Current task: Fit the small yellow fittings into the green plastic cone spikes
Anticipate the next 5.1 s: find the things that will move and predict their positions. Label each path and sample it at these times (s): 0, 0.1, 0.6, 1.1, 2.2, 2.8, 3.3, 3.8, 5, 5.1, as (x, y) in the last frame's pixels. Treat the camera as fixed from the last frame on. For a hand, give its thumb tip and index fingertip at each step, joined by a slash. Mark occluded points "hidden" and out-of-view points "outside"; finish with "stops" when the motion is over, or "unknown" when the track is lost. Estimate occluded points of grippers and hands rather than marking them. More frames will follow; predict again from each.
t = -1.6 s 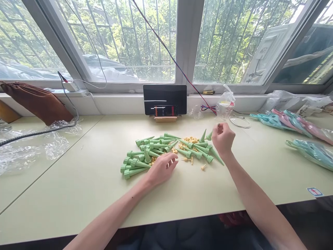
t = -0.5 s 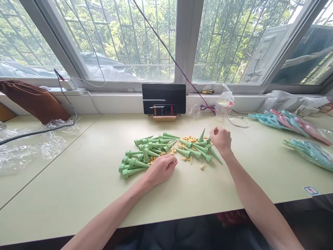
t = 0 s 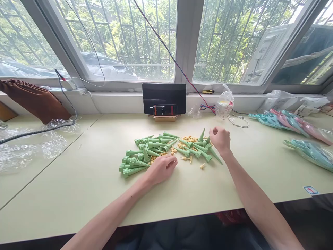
green plastic cone spike: (185, 143) (185, 143) (185, 143) (185, 143) (187, 141) (168, 149) (168, 150) (165, 146) (158, 141) (157, 140)
left hand: (176, 162)/(177, 166) (175, 162)/(176, 166) (177, 163)/(171, 171) (178, 164)/(169, 172) (177, 161)/(170, 170) (174, 151)/(174, 152) (174, 151)/(172, 153) (168, 148)/(168, 151) (161, 144)/(162, 144) (160, 144)/(162, 143)
right hand: (211, 131)/(211, 134) (211, 130)/(211, 133) (196, 134)/(197, 138) (189, 142)/(189, 141) (191, 142)/(191, 140) (175, 153)/(178, 150) (179, 149)/(178, 148) (175, 157)/(171, 151) (171, 168)/(161, 158) (171, 168)/(160, 159)

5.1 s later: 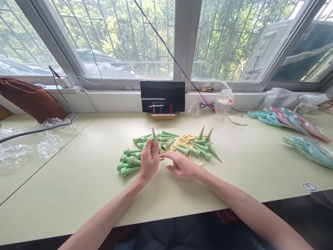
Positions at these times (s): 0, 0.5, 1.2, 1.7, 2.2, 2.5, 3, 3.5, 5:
green plastic cone spike: (155, 139) (158, 139) (160, 140) (165, 142) (165, 146) stops
small yellow fitting: hidden (163, 161) (163, 164) (168, 162) (171, 159) (171, 156) (173, 149) stops
left hand: (158, 143)/(160, 142) (161, 144)/(162, 144) (162, 144)/(164, 145) (166, 146)/(166, 148) (169, 147)/(169, 149) (168, 146)/(169, 147) (170, 147)/(169, 150) (171, 148)/(169, 152) (171, 147)/(166, 151)
right hand: (169, 167)/(159, 158) (168, 167)/(160, 162) (168, 169)/(162, 165) (172, 164)/(168, 163) (175, 162)/(173, 161) (174, 160)/(172, 160) (174, 150)/(173, 153) (174, 151)/(173, 151) (174, 150)/(173, 147)

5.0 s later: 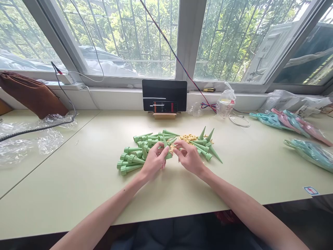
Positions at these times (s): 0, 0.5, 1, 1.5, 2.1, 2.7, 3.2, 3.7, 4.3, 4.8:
left hand: (171, 146)/(166, 150) (171, 147)/(166, 150) (172, 149)/(167, 150) (171, 149)/(167, 150) (173, 152)/(169, 149) (175, 154)/(169, 149) (174, 154)/(171, 150) (173, 153)/(170, 148) stops
right hand: (174, 150)/(174, 147) (174, 151)/(173, 148) (174, 151)/(173, 149) (174, 151)/(172, 150) (175, 150)/(173, 150) (174, 151)/(173, 152) (176, 148)/(176, 155) (176, 148)/(174, 148) stops

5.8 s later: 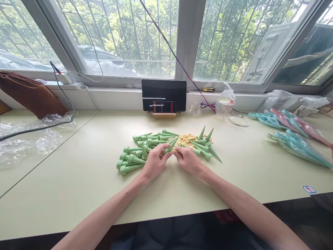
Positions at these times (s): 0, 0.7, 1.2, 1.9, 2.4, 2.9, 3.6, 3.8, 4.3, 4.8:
green plastic cone spike: (171, 145) (173, 147) (173, 145) (172, 144) (169, 150) (168, 154) (169, 152) (169, 152) (169, 152) (170, 148)

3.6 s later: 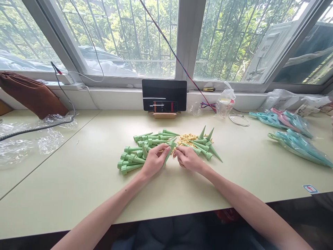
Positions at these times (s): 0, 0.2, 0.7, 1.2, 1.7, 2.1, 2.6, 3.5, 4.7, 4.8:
green plastic cone spike: (169, 151) (169, 151) (170, 151) (170, 148) (173, 142) (175, 139) (172, 144) (170, 148) (175, 147) (175, 147)
small yellow fitting: (174, 150) (174, 150) (175, 149) (175, 149) (178, 144) (179, 142) (177, 146) (174, 149) (175, 152) (175, 152)
left hand: (171, 149)/(172, 152) (172, 148)/(172, 152) (171, 149)/(172, 151) (171, 148)/(172, 149) (169, 145)/(170, 146) (168, 145)/(169, 146) (163, 142)/(167, 151) (169, 147)/(166, 156) (171, 152)/(178, 146) (171, 153)/(178, 146)
right hand: (174, 150)/(175, 158) (174, 150)/(176, 158) (174, 149)/(178, 159) (174, 149)/(180, 158) (178, 143)/(182, 152) (179, 142)/(184, 151) (178, 148)/(184, 154) (175, 153)/(180, 158) stops

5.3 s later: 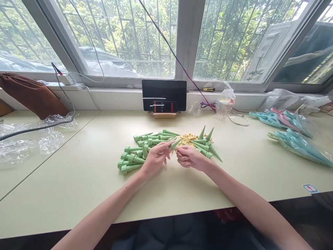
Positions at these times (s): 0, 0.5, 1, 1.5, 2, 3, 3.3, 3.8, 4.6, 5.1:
green plastic cone spike: (175, 144) (170, 150) (169, 153) (169, 153) (169, 153) (169, 152) (168, 152) (169, 151) (172, 154) (171, 154)
left hand: (172, 150)/(176, 142) (170, 145)/(168, 146) (172, 147)/(171, 150) (172, 148)/(170, 152) (171, 149)/(170, 152) (172, 149)/(171, 150) (171, 148)/(171, 149) (172, 148)/(172, 149) (174, 150)/(173, 144) (173, 149)/(170, 143)

